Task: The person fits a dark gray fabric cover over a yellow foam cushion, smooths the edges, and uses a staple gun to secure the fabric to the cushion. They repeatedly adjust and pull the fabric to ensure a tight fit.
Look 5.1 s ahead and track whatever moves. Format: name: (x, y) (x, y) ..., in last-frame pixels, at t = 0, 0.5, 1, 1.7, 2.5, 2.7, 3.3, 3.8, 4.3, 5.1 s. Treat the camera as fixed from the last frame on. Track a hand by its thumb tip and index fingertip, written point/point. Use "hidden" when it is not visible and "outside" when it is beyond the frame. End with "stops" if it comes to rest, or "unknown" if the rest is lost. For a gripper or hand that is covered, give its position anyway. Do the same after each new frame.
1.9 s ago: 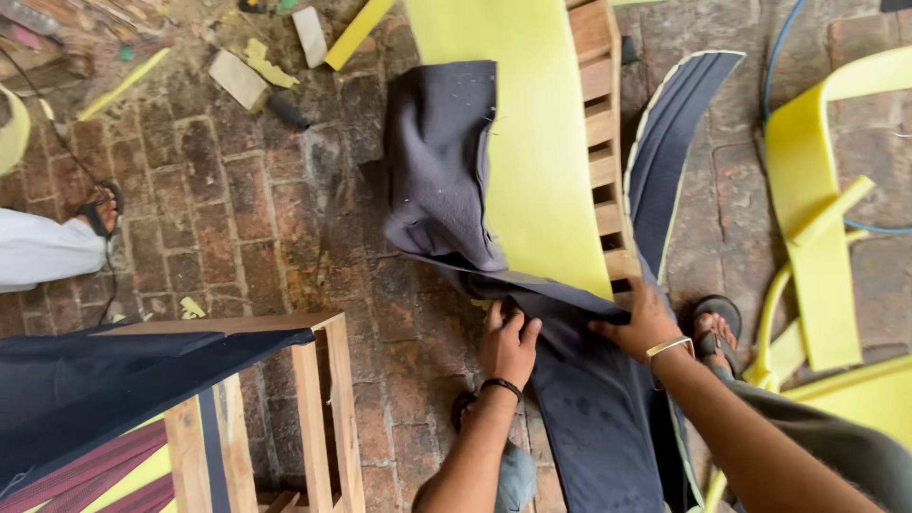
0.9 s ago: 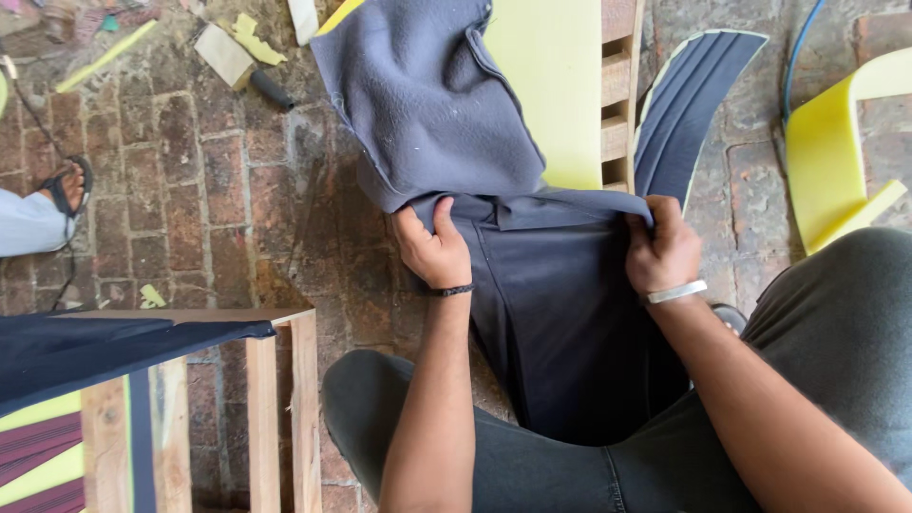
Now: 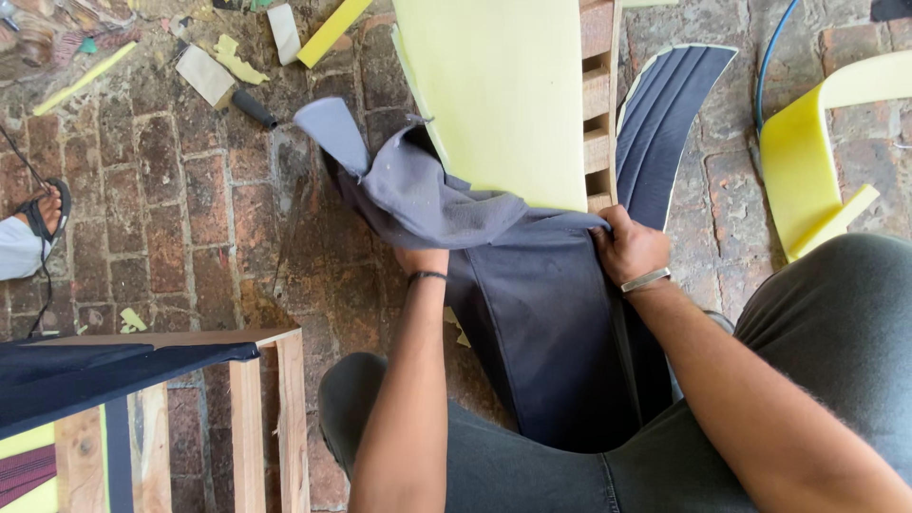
dark gray fabric cover: (506, 249) (496, 249) (453, 285) (552, 349) (577, 360) (587, 382) hidden hidden hidden hidden
left hand: (440, 207)/(410, 200) (586, 317)/(580, 256) (580, 311)/(565, 268) (531, 425)/(533, 407) (507, 441)/(507, 413) (542, 507)/(546, 460) outside outside outside unknown
right hand: (589, 220)/(602, 214) (595, 222)/(605, 212) (477, 393)/(432, 401) (590, 285)/(632, 293) (646, 348)/(673, 311) (747, 337)/(777, 297) unknown

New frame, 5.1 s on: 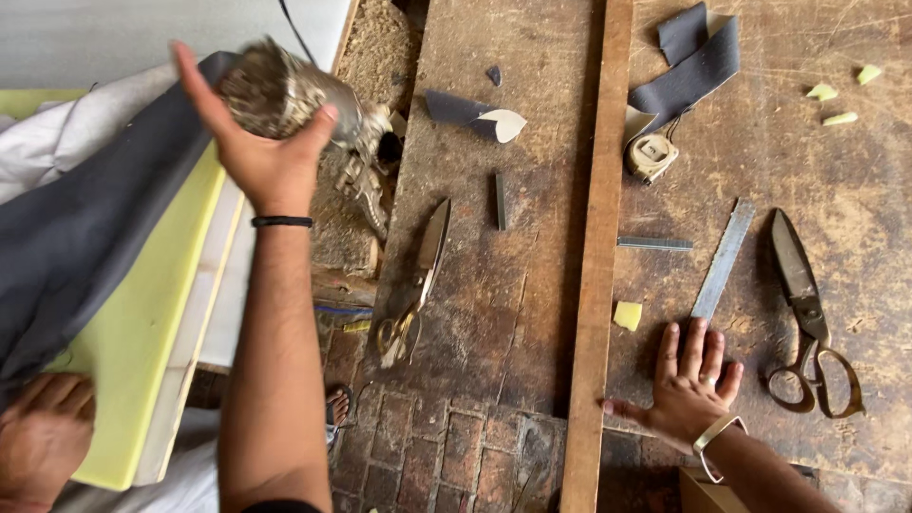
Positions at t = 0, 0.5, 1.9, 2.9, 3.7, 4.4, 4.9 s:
metal glue spray gun: (314, 114) (103, 449) outside outside outside outside outside
blue air hose: (339, 309) (313, 437) outside outside outside outside outside
left hand: (329, 118)/(191, 62) (148, 462)/outside outside outside outside outside outside
right hand: (605, 405)/(678, 327) (611, 385)/(671, 310) outside outside outside outside outside

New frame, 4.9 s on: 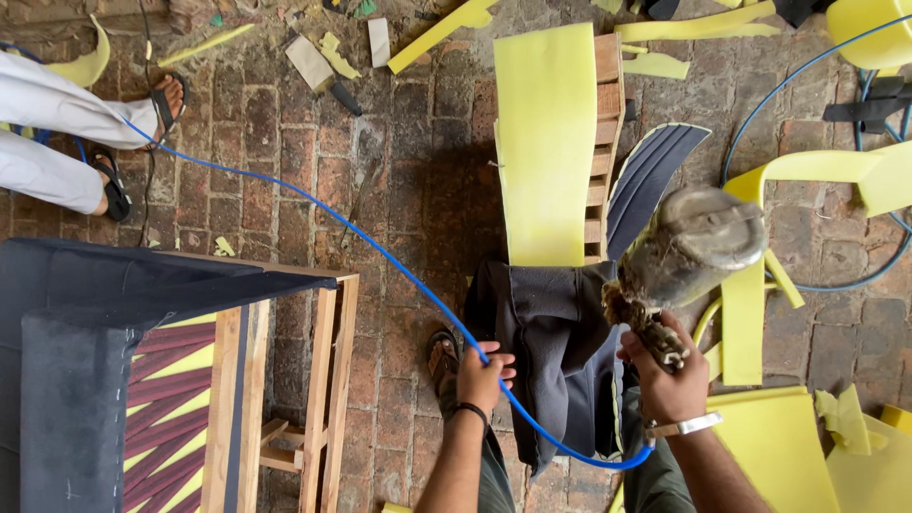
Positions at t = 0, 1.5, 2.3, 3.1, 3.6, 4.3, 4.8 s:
dark gray fabric cover: (549, 349) (549, 349) (549, 349) (549, 349) (549, 349) (549, 349) (547, 324)
metal glue spray gun: (673, 264) (671, 226) (687, 219) (681, 268) (662, 273) (660, 257) (671, 246)
blue air hose: (373, 245) (354, 216) (355, 228) (353, 261) (383, 255) (377, 259) (374, 262)
small metal nail: (496, 165) (496, 162) (436, 232) (492, 241) (526, 246) (450, 265) hidden
left hand: (499, 360)/(496, 345) (483, 165)/(486, 170) (435, 259)/(430, 232) (489, 309)/(487, 306) (514, 257)/(510, 253) (474, 273)/(461, 265) (567, 342)/(577, 322)
right hand: (632, 334)/(644, 320) (613, 291)/(619, 281) (634, 282)/(652, 269) (634, 327)/(650, 309) (617, 328)/(627, 316) (616, 316)/(647, 300) (626, 312)/(645, 293)

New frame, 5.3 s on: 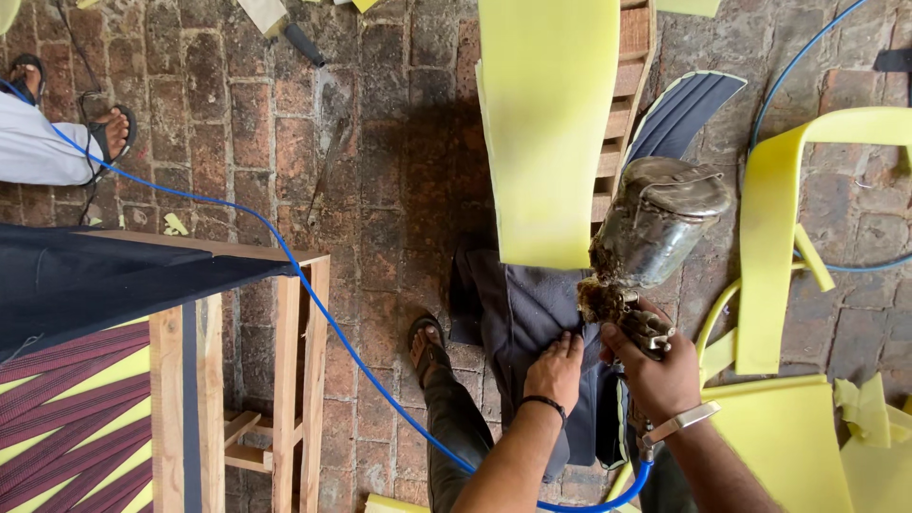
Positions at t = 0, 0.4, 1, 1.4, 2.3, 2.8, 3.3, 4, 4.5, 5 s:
metal glue spray gun: (644, 239) (686, 241) (803, 234) (838, 200) (812, 96) (769, 157) (831, 177) (790, 46) outside outside
blue air hose: (299, 271) (306, 270) (305, 246) (281, 236) (301, 183) (310, 190) (296, 196) (269, 185) (239, 166) (261, 157)
left hand: (571, 362)/(577, 335) (578, 377)/(578, 333) (452, 392)/(429, 346) (424, 364)/(399, 342) (439, 317)/(417, 288) (445, 327)/(423, 296) (439, 334)/(417, 305) (434, 322)/(409, 293) (419, 307)/(394, 281) (437, 303)/(411, 276)
right hand: (612, 330)/(635, 303) (639, 332)/(673, 303) (678, 318)/(690, 302) (682, 306)/(693, 288) (698, 239)/(744, 198) (689, 277)/(736, 239) (698, 290)/(727, 259) (666, 230)/(719, 174) (682, 82)/(727, 30) (726, 140)/(759, 103)

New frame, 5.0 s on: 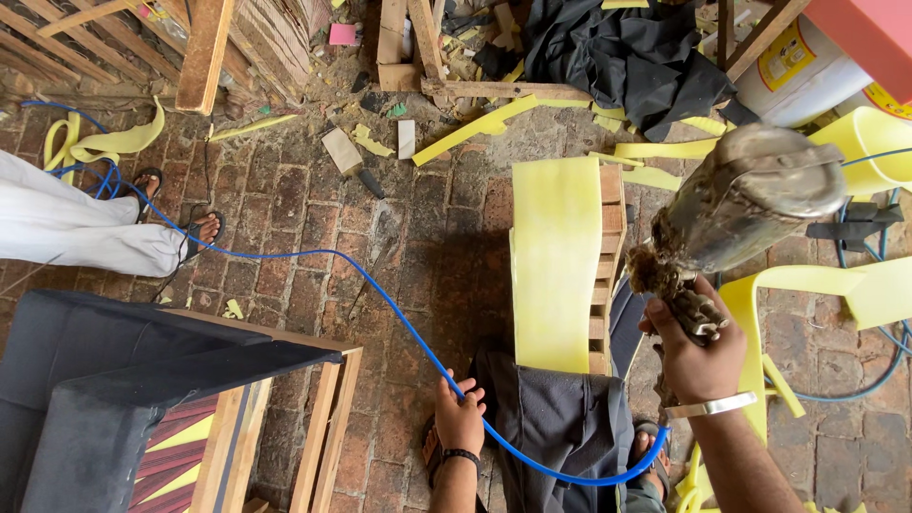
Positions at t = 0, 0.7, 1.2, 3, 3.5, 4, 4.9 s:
metal glue spray gun: (724, 214) (672, 317) (650, 421) outside outside outside hidden
blue air hose: (370, 281) (361, 303) (318, 317) outside outside (295, 172) (295, 172)
left hand: (468, 393)/(448, 370) (454, 417)/(440, 388) (391, 459)/(387, 432) (56, 67)/(87, 75) outside outside/(104, 12) (408, 333)/(419, 328)
right hand: (654, 302)/(673, 281) (628, 379)/(652, 353) (595, 472)/(633, 452) outside outside outside (574, 352)/(598, 360)

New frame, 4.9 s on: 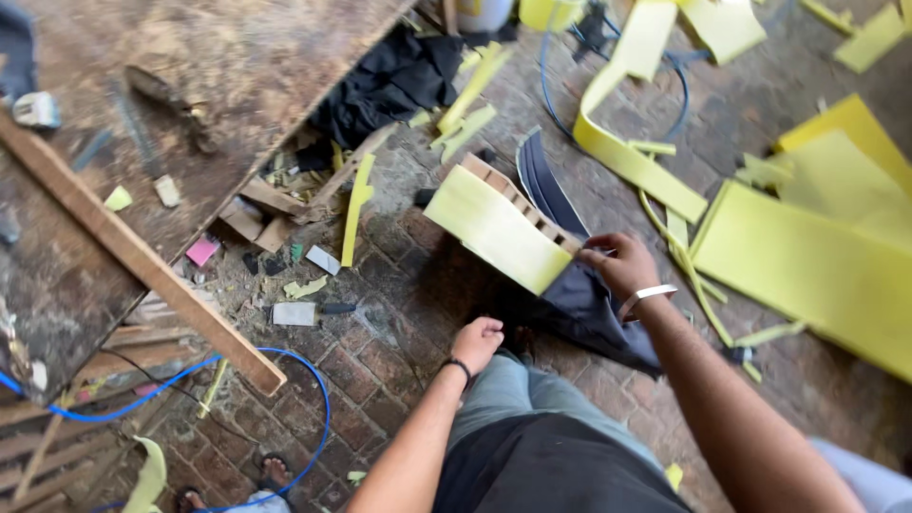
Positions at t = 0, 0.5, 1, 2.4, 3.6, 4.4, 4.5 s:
dark gray fabric cover: (591, 311) (591, 311) (609, 307) (570, 287) stops
left hand: (501, 340)/(500, 332) (535, 330)/(537, 326) (667, 347)/(640, 337) (547, 305)/(537, 292) (539, 298)/(536, 293) (531, 293)/(524, 294) (527, 293)/(520, 294)
right hand: (585, 257)/(595, 248) (650, 301)/(650, 286) (671, 286)/(641, 273) (575, 254)/(558, 245) (569, 247)/(562, 241) (562, 239)/(558, 236) (559, 238)/(557, 235)

